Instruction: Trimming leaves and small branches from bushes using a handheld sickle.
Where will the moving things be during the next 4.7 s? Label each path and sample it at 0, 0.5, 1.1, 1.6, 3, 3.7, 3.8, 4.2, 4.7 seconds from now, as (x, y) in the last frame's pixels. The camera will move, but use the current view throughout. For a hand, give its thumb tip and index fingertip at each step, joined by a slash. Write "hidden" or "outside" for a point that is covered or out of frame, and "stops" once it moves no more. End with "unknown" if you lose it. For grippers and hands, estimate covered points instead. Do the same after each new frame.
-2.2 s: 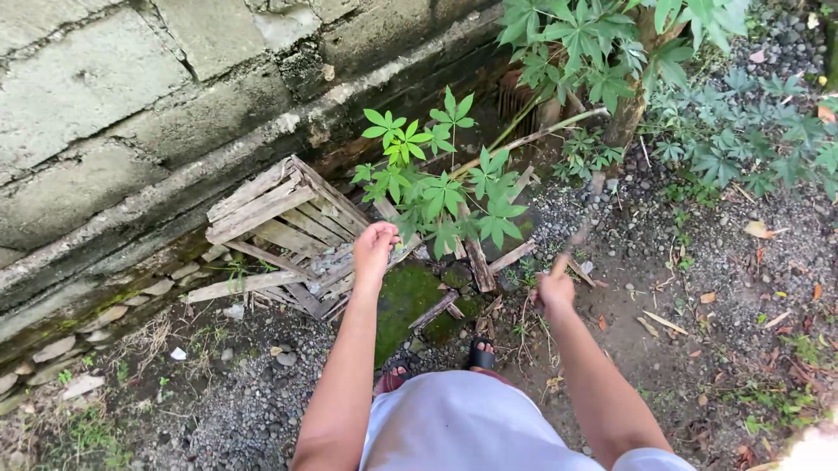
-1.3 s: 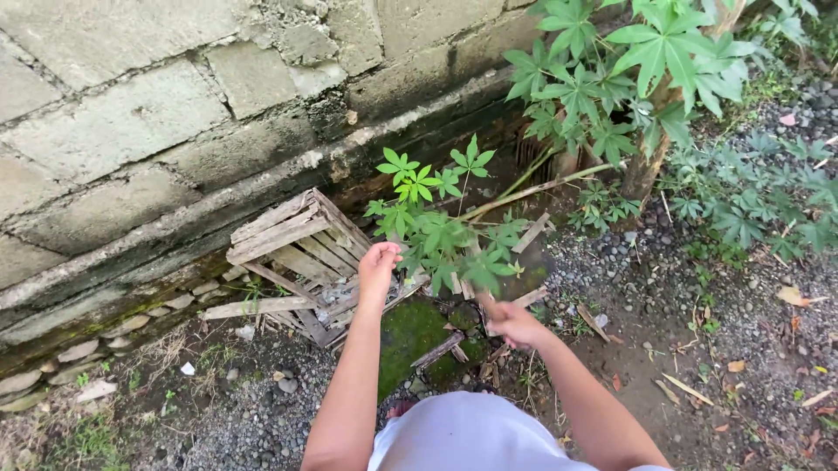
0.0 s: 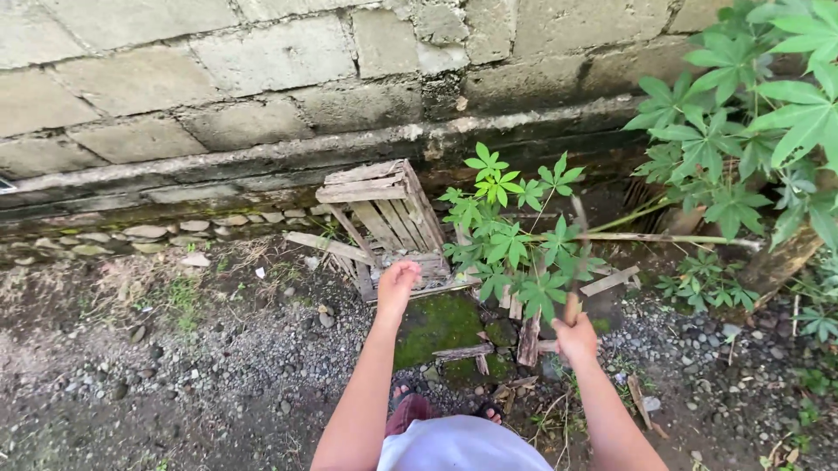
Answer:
sickle with wooden handle: (577, 272) (577, 300) (437, 339) (514, 300) (388, 238) (447, 282) (430, 265) (343, 228) (374, 252)
left hand: (412, 269)/(417, 268) (417, 270)/(422, 269) (399, 260)/(400, 253) (370, 246)/(375, 237) (400, 266)/(397, 275) (410, 319)/(410, 309) (403, 306)/(400, 298) (354, 265)/(348, 267) (375, 284)/(372, 285)
right hand: (554, 320)/(563, 324) (560, 351)/(566, 348) (454, 387)/(460, 359) (495, 333)/(502, 334) (488, 283)/(495, 272) (535, 278)/(535, 262) stops

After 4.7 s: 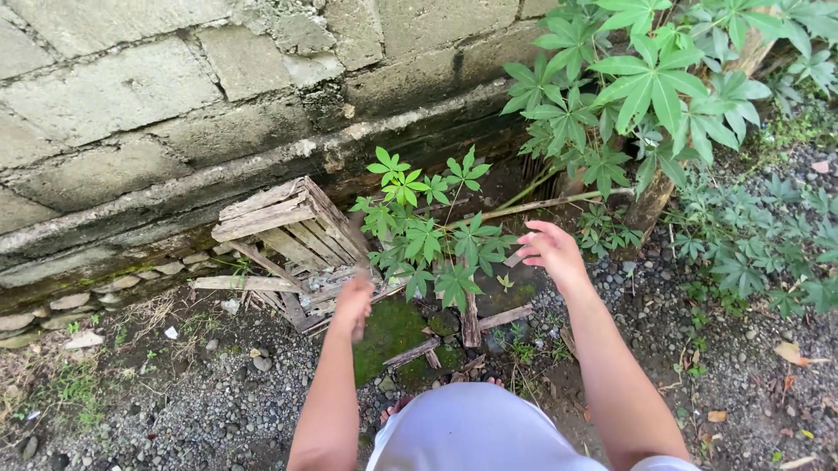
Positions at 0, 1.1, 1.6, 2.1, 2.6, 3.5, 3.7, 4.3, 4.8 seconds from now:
sickle with wooden handle: (361, 255) (417, 279) (341, 259) (422, 274) (438, 287) (482, 292) (389, 252) (455, 273) (452, 303)
left hand: (372, 286)/(368, 288) (418, 311)/(418, 308) (365, 269)/(364, 268) (427, 298)/(428, 287) (441, 306)/(442, 306) (463, 327)/(462, 321) (401, 271)/(403, 272) (444, 312)/(441, 304) (449, 332)/(444, 327)
right hand: (534, 237)/(528, 223) (547, 225)/(540, 213) (543, 225)/(536, 212) (530, 218)/(524, 199) (530, 206)/(522, 190) (527, 208)/(522, 188) (537, 203)/(534, 184) (505, 193)/(498, 170) (493, 194)/(482, 177)

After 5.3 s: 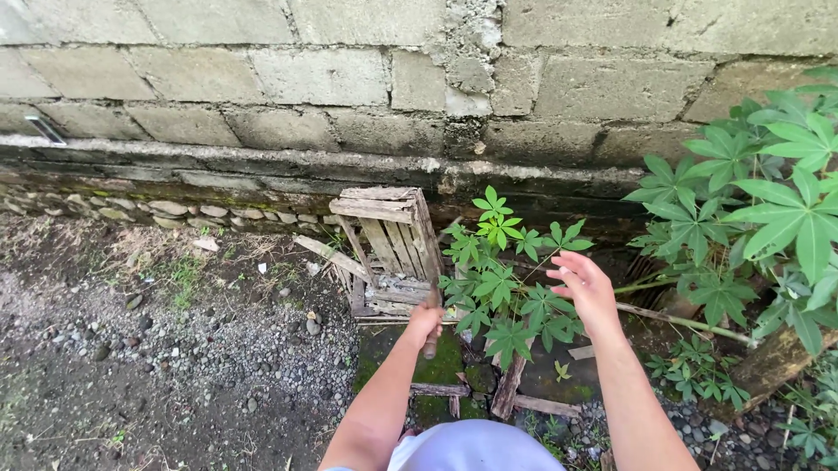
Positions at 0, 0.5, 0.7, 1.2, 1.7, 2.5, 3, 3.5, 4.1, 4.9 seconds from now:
sickle with wooden handle: (433, 290) (486, 301) (500, 293) (577, 294) (589, 309) (612, 324) (562, 338) (569, 336) (556, 336) (549, 346)
left hand: (441, 310)/(436, 309) (487, 327)/(483, 331) (508, 318)/(511, 320) (497, 300)/(503, 297) (492, 298)/(497, 296) (446, 264)/(452, 259) (447, 274)/(454, 269) (447, 273)/(454, 267) (439, 279)/(445, 273) (442, 278)/(448, 273)
right hand: (564, 270)/(562, 253) (547, 313)/(546, 304) (497, 354)/(489, 362) (554, 352)/(558, 351) (571, 355)/(576, 363) (578, 365)/(584, 371) (554, 386)/(561, 390) (563, 385)/(569, 385) (557, 388)/(562, 382) (550, 392)/(554, 383)

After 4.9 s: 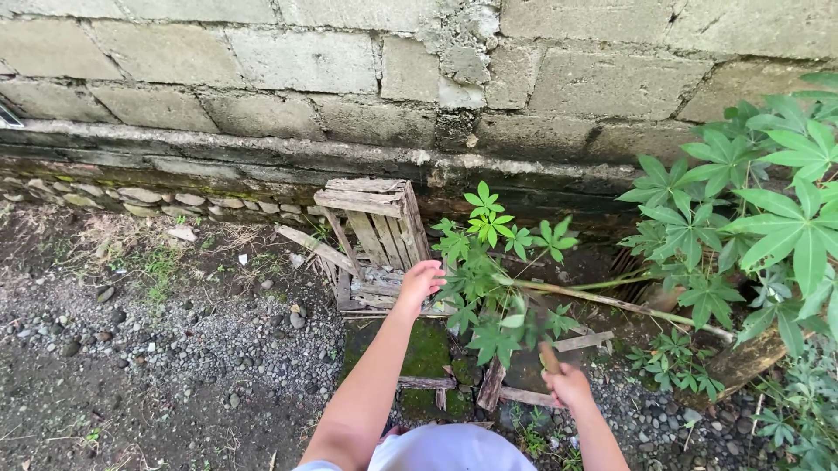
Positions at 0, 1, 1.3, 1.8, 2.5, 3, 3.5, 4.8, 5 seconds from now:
sickle with wooden handle: (541, 330) (544, 316) (532, 326) (483, 319) (464, 328) (478, 316) (601, 346) (540, 326) (607, 324)
left hand: (434, 269)/(440, 263) (434, 264)/(440, 257) (426, 266)/(432, 260) (413, 255)/(420, 248) (400, 251)/(408, 245) (379, 253)/(388, 246) (382, 255)/(391, 249) (376, 253)/(384, 247) (372, 248)/(381, 243)
right hand: (544, 374)/(547, 365) (538, 374)/(542, 369) (536, 377)/(541, 371) (507, 369)/(508, 363) (479, 372)/(484, 369) (472, 368)/(480, 363) (548, 368)/(560, 377) (526, 378)/(542, 370) (557, 365)/(575, 368)

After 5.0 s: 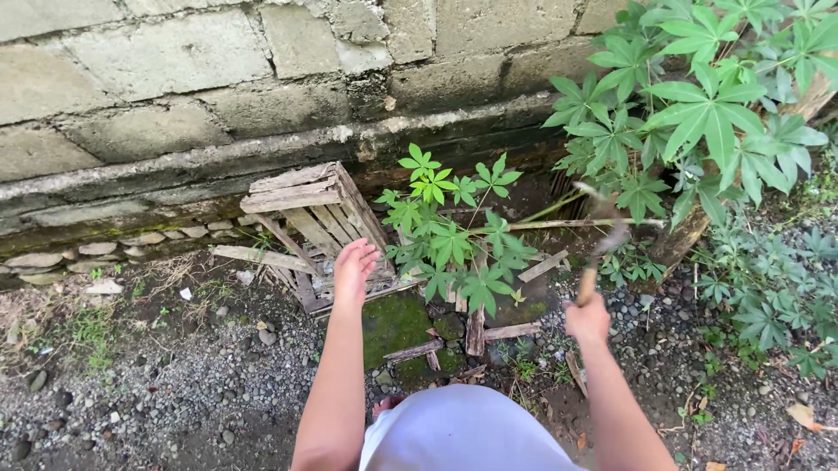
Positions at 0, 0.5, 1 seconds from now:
sickle with wooden handle: (600, 251) (543, 260) (459, 312)
left hand: (360, 248)/(366, 240) (363, 241)/(369, 232) (377, 225)/(384, 217)
right hand: (566, 302)/(582, 299) (539, 310)/(546, 304) (490, 350)/(490, 343)

